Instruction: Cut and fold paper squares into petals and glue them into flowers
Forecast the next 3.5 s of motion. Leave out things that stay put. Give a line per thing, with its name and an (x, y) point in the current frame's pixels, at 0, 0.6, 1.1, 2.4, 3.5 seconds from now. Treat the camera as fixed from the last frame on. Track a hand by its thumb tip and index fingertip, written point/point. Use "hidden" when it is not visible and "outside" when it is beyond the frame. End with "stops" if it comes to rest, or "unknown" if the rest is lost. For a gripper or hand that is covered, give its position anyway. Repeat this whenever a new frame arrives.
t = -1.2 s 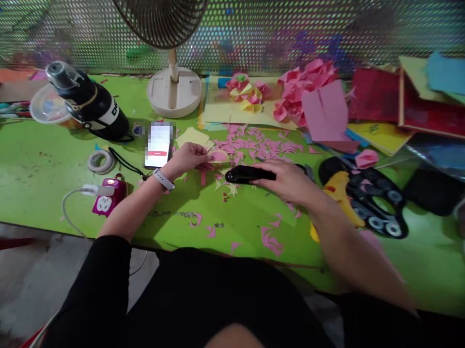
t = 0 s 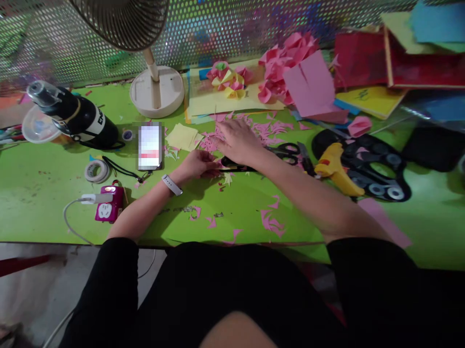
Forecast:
right hand: (209, 136)/(212, 125) (210, 141)/(210, 128) (210, 141)/(210, 130) (211, 140)/(210, 135) (210, 142)/(208, 136)

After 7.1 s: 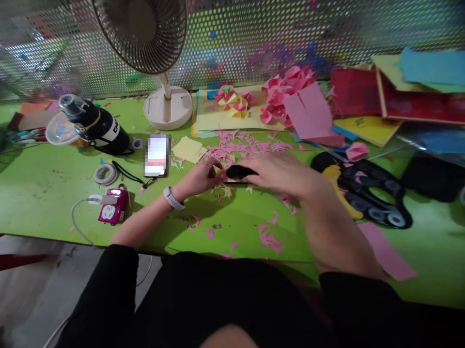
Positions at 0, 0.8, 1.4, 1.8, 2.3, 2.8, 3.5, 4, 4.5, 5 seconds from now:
pink and yellow layered paper flower: (221, 174) (213, 157) (215, 159) (215, 159) (215, 160) stops
left hand: (224, 177)/(222, 171) (213, 158)/(209, 159) (216, 159)/(214, 161) (217, 159)/(215, 160) (217, 160)/(215, 161) (216, 160)/(214, 162) (219, 162)/(216, 163) (223, 162)/(218, 163) (221, 160)/(219, 161) (220, 157)/(218, 166)

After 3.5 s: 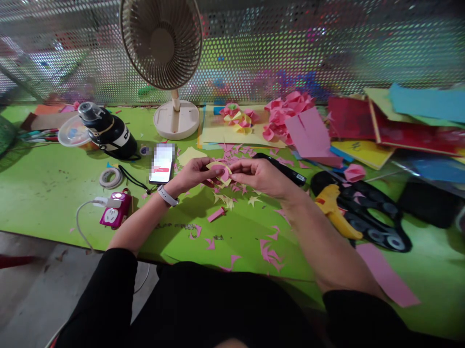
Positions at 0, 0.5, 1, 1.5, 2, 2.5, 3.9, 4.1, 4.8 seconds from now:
pink and yellow layered paper flower: (222, 172) (222, 172) (223, 172) (223, 173) (224, 174) (225, 176) (224, 179) (224, 181) (223, 163)
left hand: (226, 173)/(222, 174) (229, 173)/(224, 174) (228, 172)/(225, 173) (227, 169)/(224, 177) (227, 169)/(225, 177) (230, 174)/(227, 179) (228, 182)/(221, 185) (229, 186)/(220, 189) (220, 169)/(222, 160)
right hand: (229, 177)/(223, 174) (229, 177)/(222, 172) (228, 176)/(221, 165) (225, 181)/(214, 166) (224, 180)/(214, 170) (223, 182)/(216, 175) (229, 181)/(225, 180) (228, 177)/(226, 179) (229, 167)/(227, 170)

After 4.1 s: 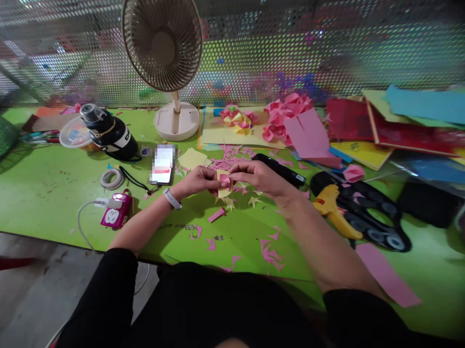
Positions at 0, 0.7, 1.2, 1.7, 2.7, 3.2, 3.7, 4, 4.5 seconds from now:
pink and yellow layered paper flower: (224, 182) (223, 164) stops
left hand: (229, 187)/(221, 190) (220, 169)/(223, 161) (218, 171)/(225, 163) (219, 172)/(226, 165) (221, 170)/(222, 163) (220, 168)/(222, 164) (223, 170)/(225, 164) (224, 173)/(228, 164) (221, 170)/(226, 169)
right hand: (228, 177)/(226, 180) (229, 168)/(228, 170) (228, 170)/(228, 163) (229, 167)/(226, 164) (228, 171)/(227, 167) (228, 169)/(223, 168) (227, 168)/(223, 166) (227, 169)/(221, 164) (224, 172)/(218, 166)

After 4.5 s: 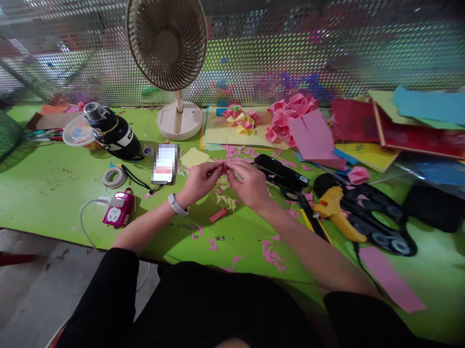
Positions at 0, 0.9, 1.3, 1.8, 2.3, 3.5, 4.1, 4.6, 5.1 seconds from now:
left hand: (224, 170)/(229, 169) (222, 168)/(223, 155) (215, 161)/(218, 155) (214, 163)/(215, 160) (219, 171)/(225, 159) (215, 167)/(219, 166) stops
right hand: (227, 172)/(220, 166) (234, 165)/(233, 168) (234, 165)/(232, 168) (232, 167)/(229, 166) (230, 168)/(225, 169) (239, 164)/(235, 158) (240, 164)/(235, 157) (238, 165)/(235, 159) (236, 165)/(231, 161)

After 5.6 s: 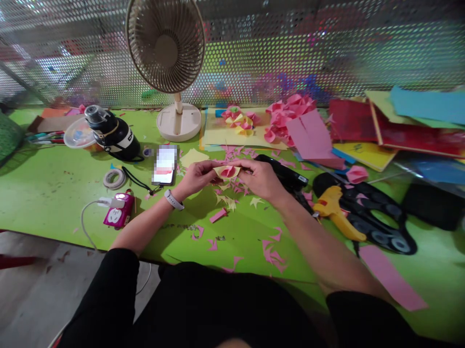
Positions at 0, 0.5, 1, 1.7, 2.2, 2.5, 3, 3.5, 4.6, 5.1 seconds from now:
pink and yellow layered paper flower: (228, 172) (229, 169) (228, 169) (222, 170) (226, 166) (227, 166) (225, 167) (204, 178) (207, 180) (207, 180)
small folded pink paper strip: (218, 216) (218, 216) (218, 216) (218, 216) (218, 216) (218, 216) (218, 216) (220, 216) (225, 201) (223, 201)
left hand: (221, 173)/(227, 167) (220, 173)/(224, 168) (221, 177)/(223, 180) (217, 184)/(221, 180) (220, 174)/(226, 158) (220, 173)/(223, 163) (216, 171)/(218, 156) (196, 180)/(199, 171) (224, 203)/(225, 199) (225, 205)/(226, 196)
right hand: (233, 171)/(224, 166) (231, 169)/(224, 167) (228, 172)/(222, 173) (227, 184)/(216, 176) (234, 175)/(227, 176) (232, 171)/(226, 168) (227, 173)/(225, 162) (232, 215)/(231, 213) (227, 209)/(225, 206) (240, 198)/(235, 198)

